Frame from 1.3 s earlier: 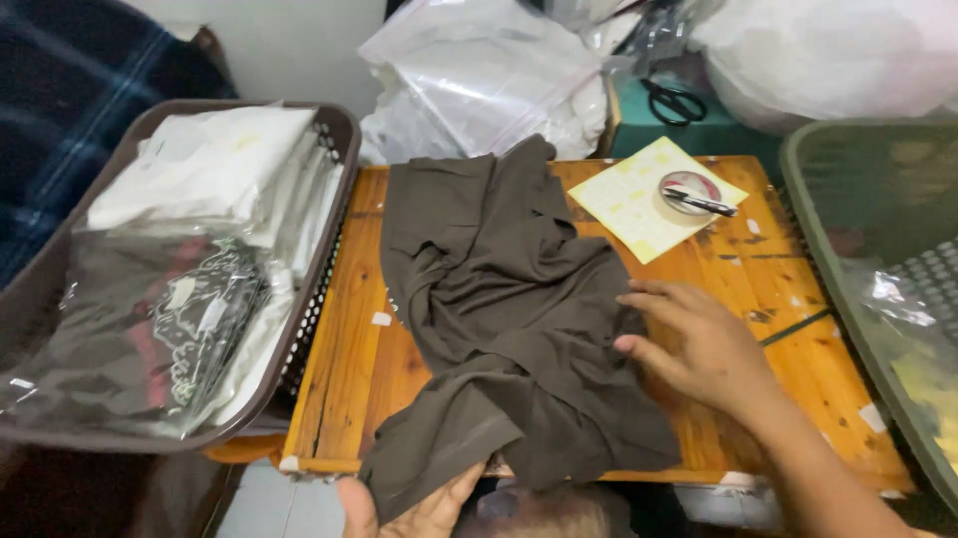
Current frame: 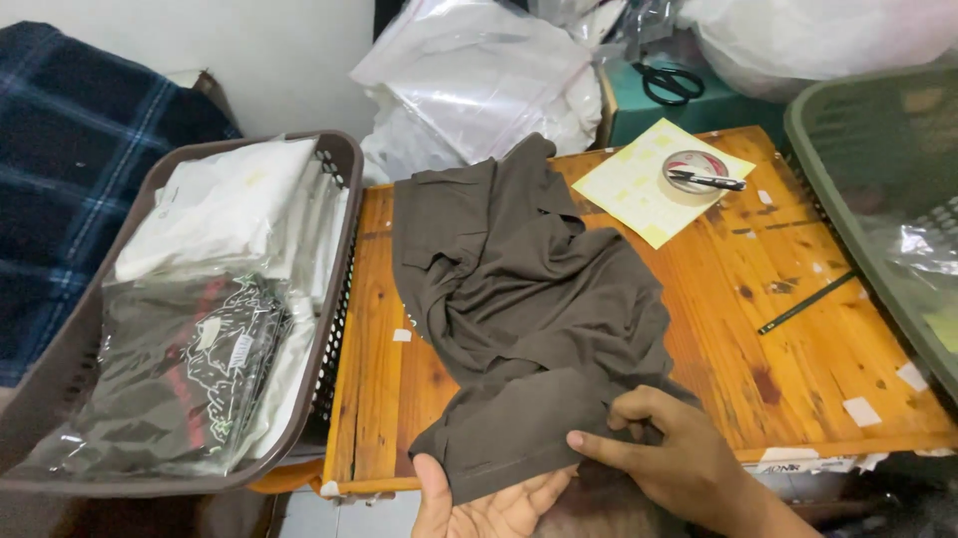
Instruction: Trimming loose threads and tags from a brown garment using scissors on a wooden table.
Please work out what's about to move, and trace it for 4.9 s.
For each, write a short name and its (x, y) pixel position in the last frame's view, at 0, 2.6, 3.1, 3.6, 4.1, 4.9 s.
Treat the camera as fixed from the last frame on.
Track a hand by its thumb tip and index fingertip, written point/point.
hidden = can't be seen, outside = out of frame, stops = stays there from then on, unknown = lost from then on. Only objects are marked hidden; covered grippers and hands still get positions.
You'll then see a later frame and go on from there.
brown garment: (531, 314) hidden hidden (508, 281) (510, 331) (529, 351)
large black-handled scissors: (663, 79) (633, 49) (642, 39) (634, 215) (667, 461) outside
right hand: (581, 443)/(628, 442) (653, 85)/(659, 70) (674, 86)/(678, 66) (679, 298)/(662, 225) (679, 444)/(656, 408) outside

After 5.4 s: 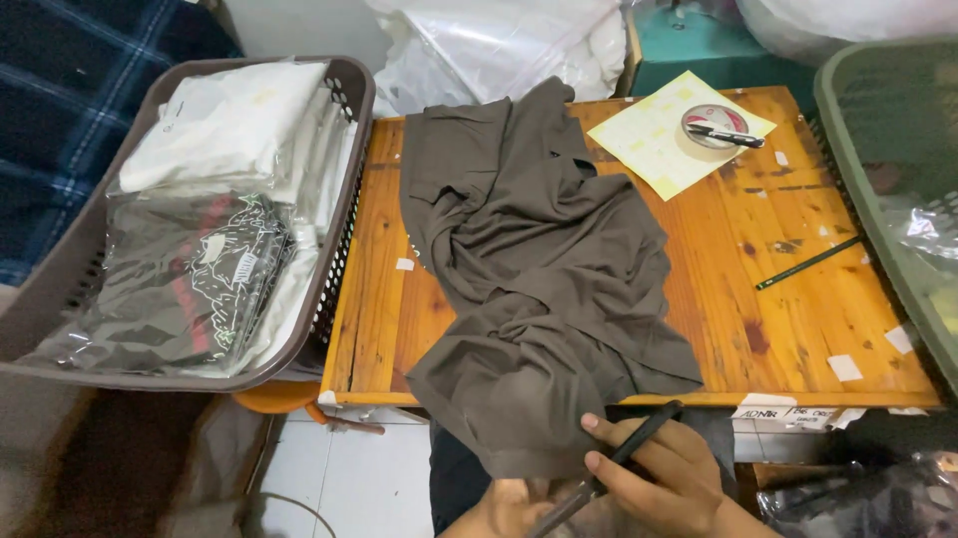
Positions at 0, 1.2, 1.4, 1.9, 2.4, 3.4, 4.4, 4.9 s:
large black-handled scissors: (606, 468) (620, 474) (644, 449) (690, 441) stops
left hand: (545, 498)/(554, 417) (526, 441)/(540, 393) (483, 422)/(530, 385) (535, 469)/(541, 418) (565, 452)/(559, 429) (567, 438)/(547, 392) (569, 436)/(555, 408) (571, 441)/(566, 417)
right hand: (616, 479)/(593, 457) (625, 470)/(603, 460) (618, 454)/(624, 415) (670, 432)/(655, 405) (683, 432)/(652, 409) (691, 433)/(664, 407) (688, 447)/(668, 402) (695, 455)/(668, 412)

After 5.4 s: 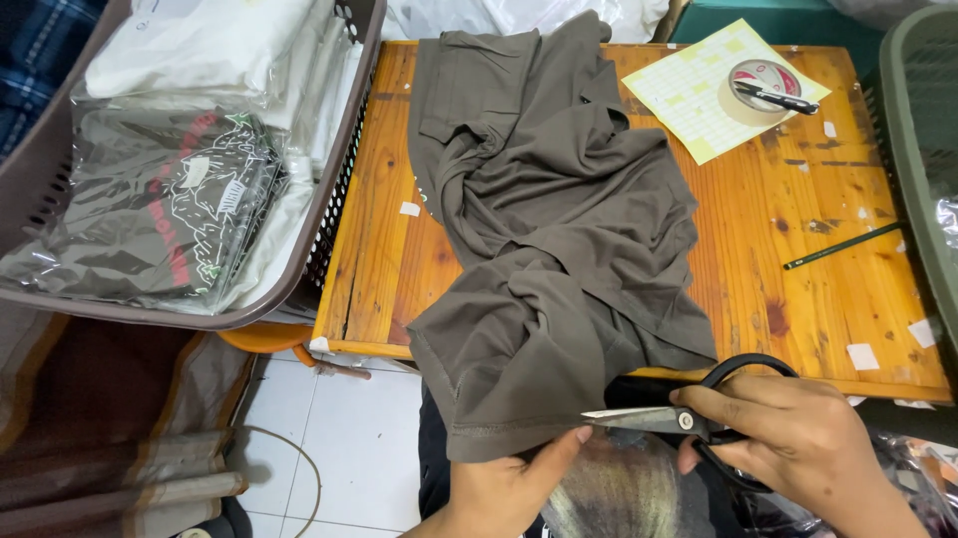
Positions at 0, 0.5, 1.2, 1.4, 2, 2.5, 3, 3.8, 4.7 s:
left hand: (587, 419)/(575, 382) (589, 418)/(576, 380) (588, 422)/(578, 397) (588, 419)/(578, 391) (591, 425)/(581, 384) (591, 429)/(583, 390) (582, 413)/(578, 376) (594, 435)/(576, 407) (592, 433)/(573, 397)
right hand: (708, 447)/(680, 397) (709, 446)/(683, 398) (671, 450)/(673, 391) (672, 439)/(670, 388) (667, 449)/(665, 402) (669, 453)/(672, 406) (707, 443)/(684, 395) (686, 443)/(679, 400) (706, 449)/(686, 396)

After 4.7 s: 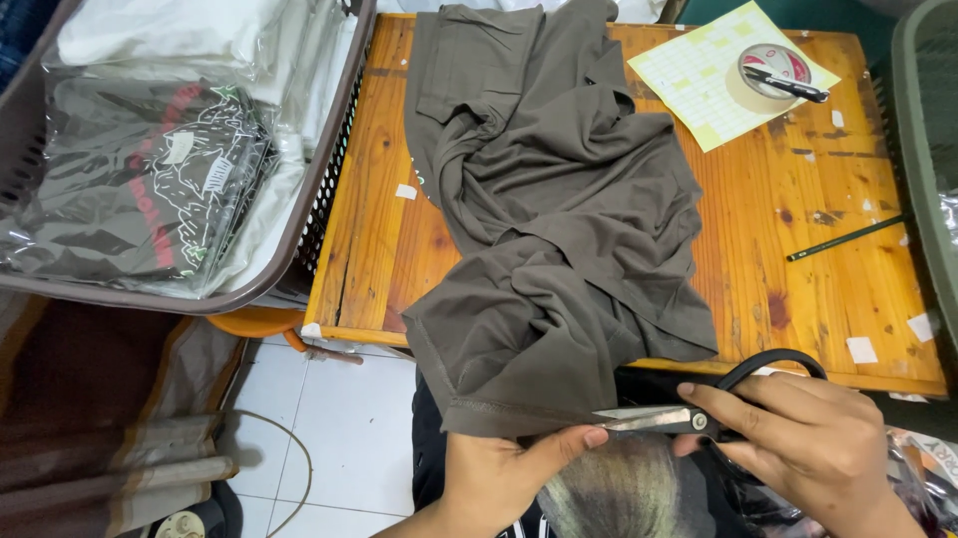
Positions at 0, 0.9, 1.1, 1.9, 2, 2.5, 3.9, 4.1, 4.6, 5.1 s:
large black-handled scissors: (714, 418) (707, 421) (708, 420) (708, 425) (707, 424) (699, 426) (695, 423) stops
right hand: (712, 443)/(691, 389) (698, 450)/(678, 395) (699, 449)/(679, 394) (691, 455)/(676, 399) (676, 457)/(673, 398) (664, 455)/(667, 400) (655, 458)/(661, 392) (649, 462)/(657, 397) (654, 461)/(660, 406) (664, 442)/(662, 404)

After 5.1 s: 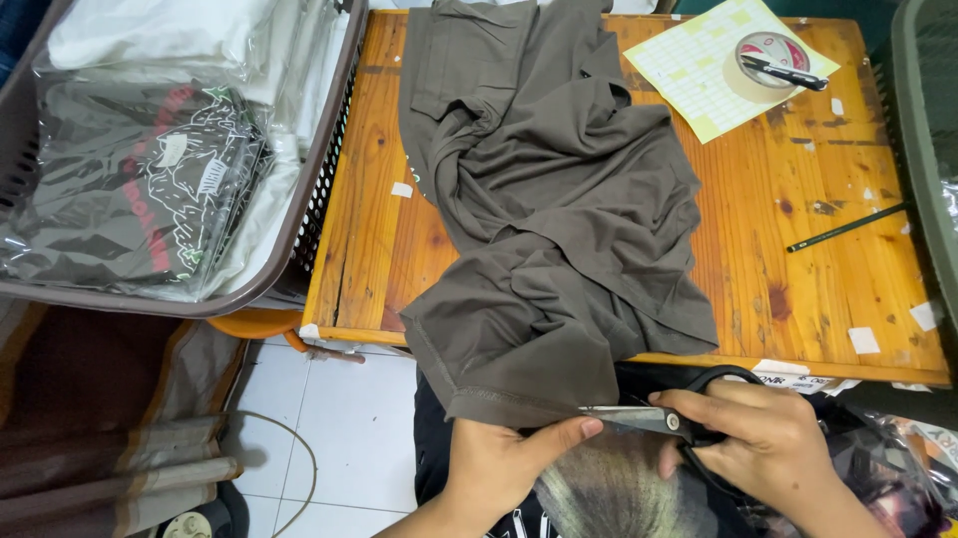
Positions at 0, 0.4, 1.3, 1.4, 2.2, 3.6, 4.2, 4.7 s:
brown garment: (549, 202) (549, 200) (553, 200) (552, 200) (554, 206) (551, 181) (575, 183) (576, 204)
large black-handled scissors: (689, 423) (695, 422) (692, 420) (692, 421) (813, 250) (780, 156) stops
small thread snips: (783, 72) (783, 72) (783, 72) (783, 72) (783, 72) (895, 39) (858, 345) (821, 441)
left hand: (593, 418)/(578, 377) (593, 421)/(579, 383) (593, 415)/(580, 384) (594, 418)/(581, 384) (544, 392)/(540, 369) (512, 342)/(511, 324) (524, 309)/(568, 300) (605, 378)/(597, 376)
right hand: (664, 439)/(661, 400) (681, 416)/(669, 395) (676, 423)/(665, 398) (661, 432)/(665, 401) (808, 285)/(832, 225) (874, 97)/(846, 98) (745, 327)/(717, 342) (783, 436)/(680, 359)

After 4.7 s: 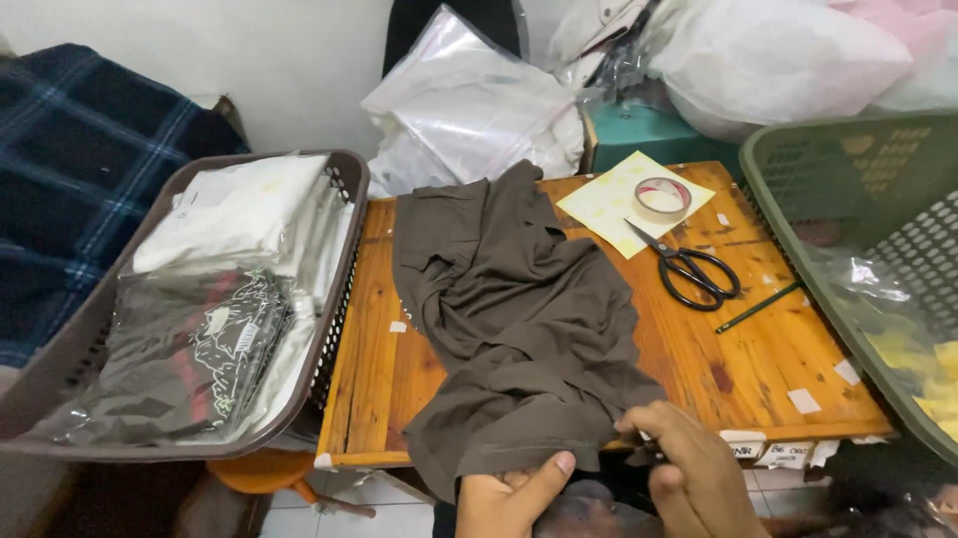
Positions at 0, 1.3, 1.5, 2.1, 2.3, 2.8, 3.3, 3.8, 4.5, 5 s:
small thread snips: (647, 439) (584, 439) (587, 437) (601, 434) (601, 435) (601, 432) stops
left hand: (567, 455)/(562, 455) (577, 471)/(553, 428) (578, 471)/(552, 428) (583, 471)/(557, 425) (585, 477)/(555, 425) (583, 466)/(561, 424) (581, 465)/(558, 427) (581, 467)/(558, 429) (584, 467)/(567, 436) (581, 467)/(564, 435)
right hand: (673, 463)/(618, 429) (606, 417)/(635, 450) stops

